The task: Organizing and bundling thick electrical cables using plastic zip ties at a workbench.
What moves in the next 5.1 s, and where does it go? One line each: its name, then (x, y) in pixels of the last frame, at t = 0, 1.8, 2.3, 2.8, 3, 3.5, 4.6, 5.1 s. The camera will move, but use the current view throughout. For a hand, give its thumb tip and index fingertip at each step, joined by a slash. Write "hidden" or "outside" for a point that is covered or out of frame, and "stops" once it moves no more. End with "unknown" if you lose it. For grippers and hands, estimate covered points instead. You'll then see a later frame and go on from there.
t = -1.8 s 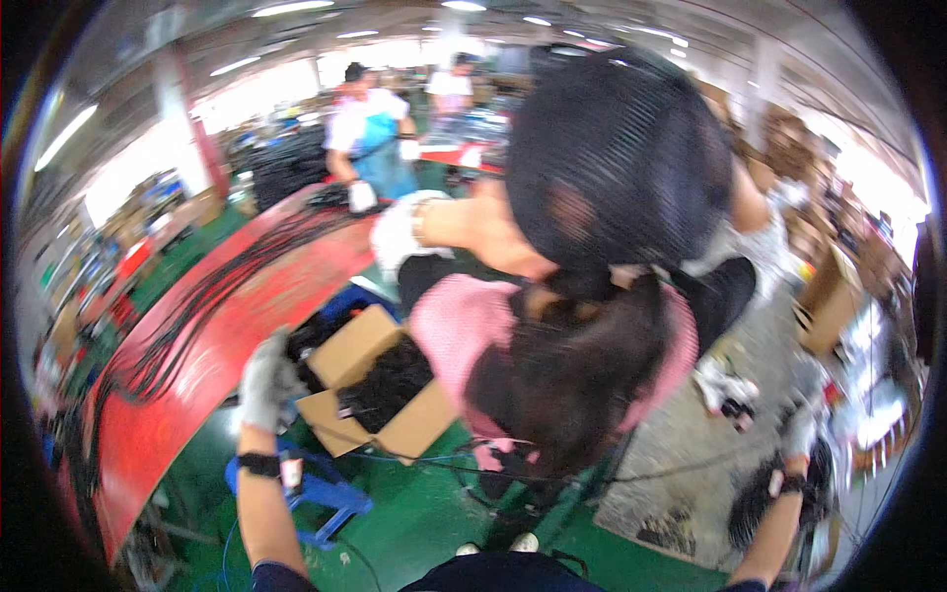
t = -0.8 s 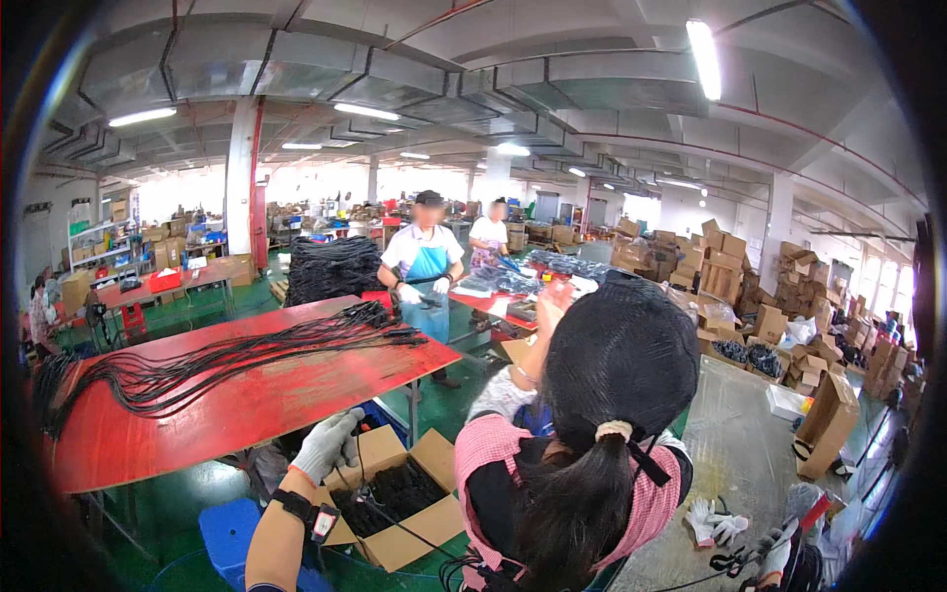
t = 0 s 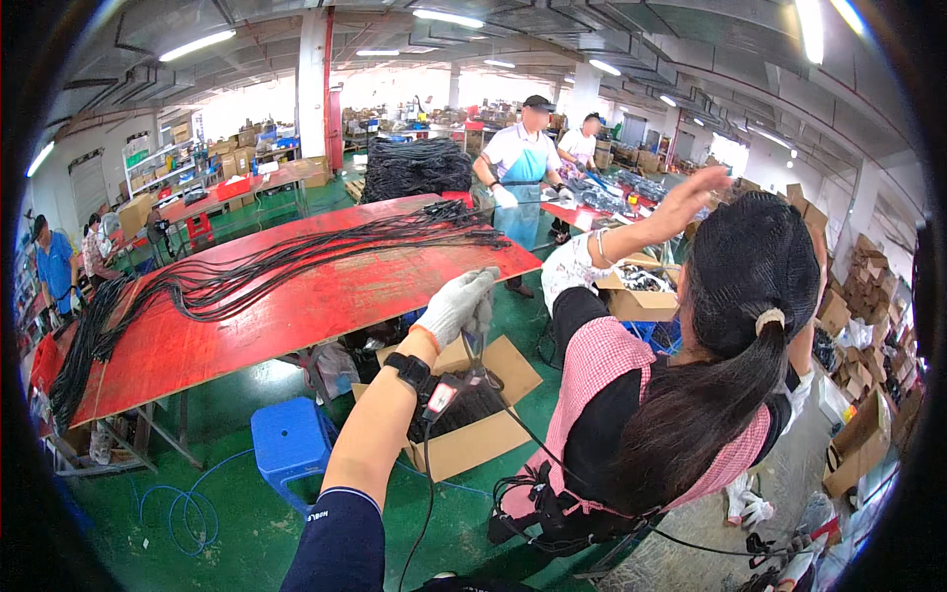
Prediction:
black strap-on sensor with thin cord: (481, 379) (540, 395) (538, 397) (528, 389) (532, 392) hidden hidden hidden
black strap-on sensor with thin cord: (762, 551) hidden outside outside outside outside (719, 526) (724, 507)
left hand: (493, 273)/(498, 286) (562, 306)/(572, 312) (560, 303)/(573, 306) (560, 305)/(571, 309) (571, 299)/(582, 305) (574, 285)/(585, 292) (465, 362)/(467, 356) (383, 502)/(381, 501)

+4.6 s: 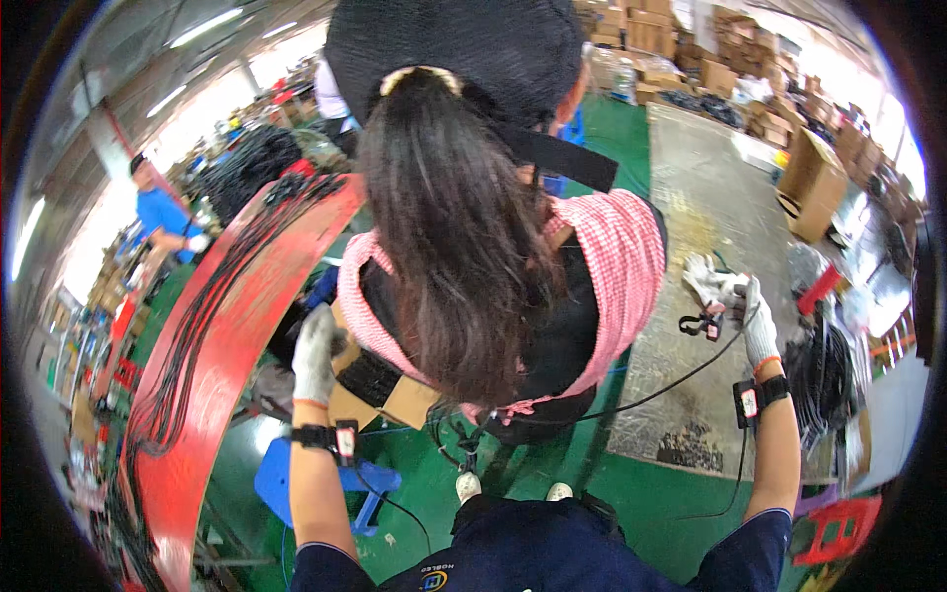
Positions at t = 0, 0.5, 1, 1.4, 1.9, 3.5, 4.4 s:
black strap-on sensor with thin cord: (701, 324) (696, 300) (696, 328) (687, 336) (689, 340) hidden hidden
left hand: (325, 319)/(330, 310) (371, 483)/(373, 481) (395, 461)/(397, 458) (402, 458)/(403, 455) (405, 481)/(406, 479) (383, 454)/(382, 442) (367, 441)/(372, 434)
right hand: (750, 277)/(732, 288) (718, 297)/(712, 288) (703, 358)/(708, 338) (690, 393)/(682, 382) (681, 411)/(675, 394) (634, 492)/(637, 478) (593, 555)/(598, 545)

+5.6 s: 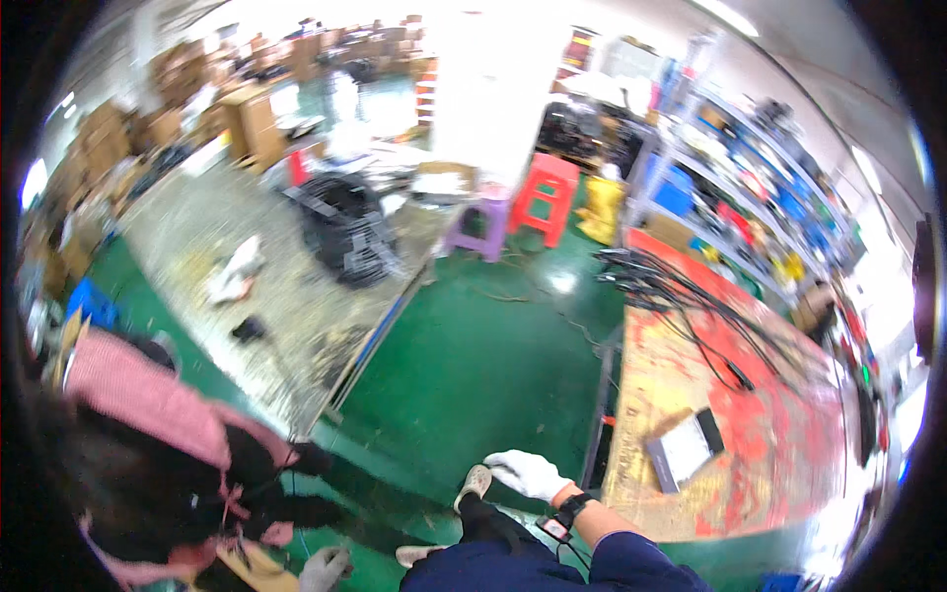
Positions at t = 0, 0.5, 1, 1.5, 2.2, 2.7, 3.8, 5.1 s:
thick black cable with connector: (707, 352) (707, 352) (707, 352) (707, 352) (707, 352) (710, 352) (650, 414) (504, 217)
left hand: (347, 555)/(345, 551) (405, 392)/(399, 387) (316, 321)/(304, 325) (294, 382)/(283, 395) (258, 373)/(255, 374) (340, 356)/(341, 360) (462, 263)/(454, 270) (525, 173)/(525, 176)
right hand: (497, 471)/(492, 460) (563, 387)/(561, 379) (585, 342)/(584, 338) (545, 283)/(541, 281) (533, 300)/(530, 298) (649, 315)/(655, 307) (711, 388)/(715, 402) (527, 155)/(519, 147)

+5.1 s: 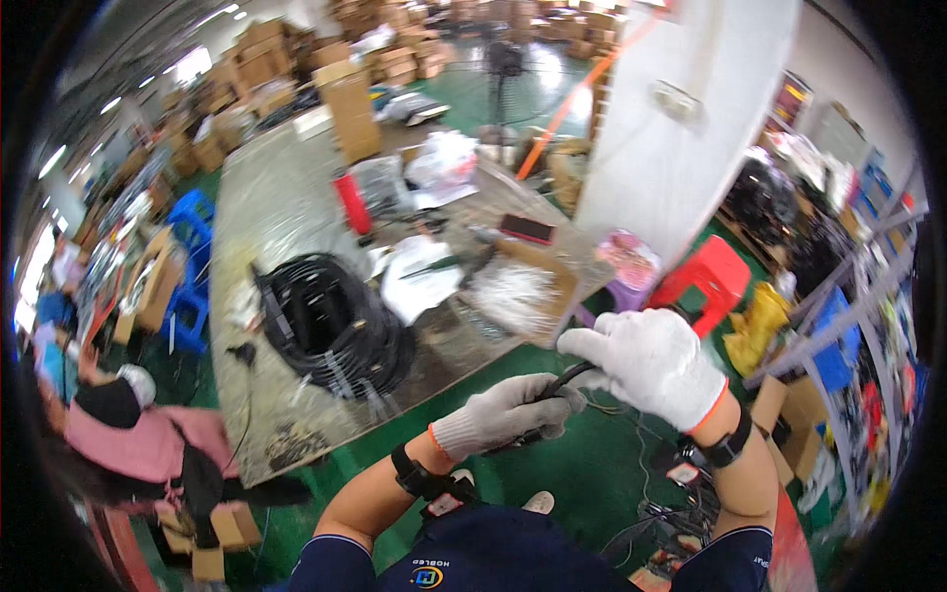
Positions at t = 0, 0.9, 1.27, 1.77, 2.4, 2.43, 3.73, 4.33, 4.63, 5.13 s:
thick black cable with connector: (559, 385) (345, 412) (469, 383) (603, 398) (627, 385) (622, 384) (517, 367) (524, 349) (682, 354) (740, 413)
left hand: (568, 405)/(579, 395) (268, 417)/(290, 406) (422, 386)/(447, 388) (415, 361)/(487, 417) (458, 396)/(480, 434) (451, 415)/(466, 441) (328, 321)/(380, 352) (331, 304)/(369, 326) (475, 310)/(491, 339) (534, 389)/(539, 412)
right hand: (589, 376)/(584, 350) (595, 404)/(581, 388) (505, 387)/(490, 360) (533, 346)/(528, 327) (598, 328)/(586, 310) (611, 324)/(598, 305) (635, 474)/(633, 457) (709, 484)/(711, 475) (672, 483)/(671, 459) (658, 369)/(653, 341)

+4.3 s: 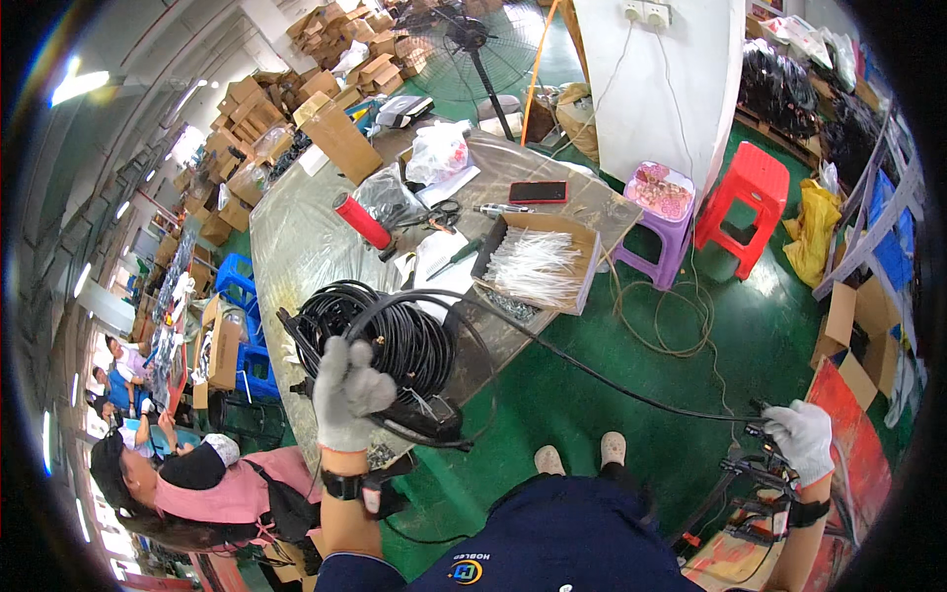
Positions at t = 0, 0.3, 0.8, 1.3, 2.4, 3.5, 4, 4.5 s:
thick black cable with connector: (426, 366) (510, 344) (555, 398) hidden hidden (446, 453) (368, 455) (441, 400)
left hand: (323, 345)/(359, 355) (450, 312)/(479, 334) (511, 383)/(528, 405) (530, 413)/(545, 436) (482, 475)/(490, 470) (413, 502)/(426, 497) (293, 494)/(314, 514) (442, 414)/(455, 398)
right hand: (774, 427)/(774, 418) (677, 476)/(665, 451) (631, 340)/(606, 311) (632, 343)/(616, 326) (533, 339)/(526, 331) (528, 290)/(483, 288) (691, 308)/(684, 300) (494, 445)/(464, 427)

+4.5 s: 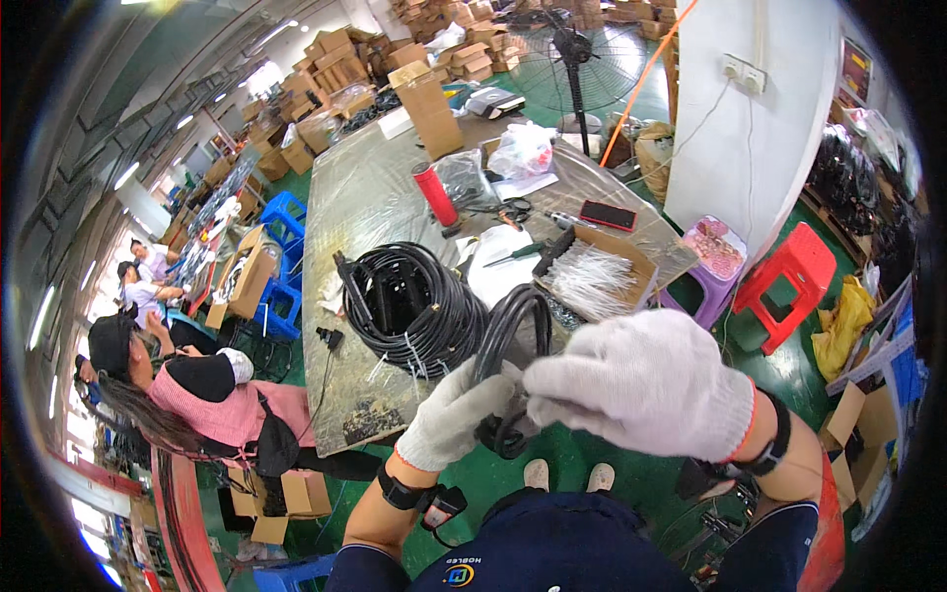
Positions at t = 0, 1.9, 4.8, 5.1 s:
thick black cable with connector: (513, 363) (398, 454) (455, 430) (483, 434)
left hand: (501, 379)/(515, 369) (360, 479)/(364, 488) (410, 472)/(420, 473) (442, 487)/(451, 481)
right hand: (560, 412)/(544, 387) (680, 340)/(668, 314) (560, 391)/(554, 365) (562, 398)/(553, 374)

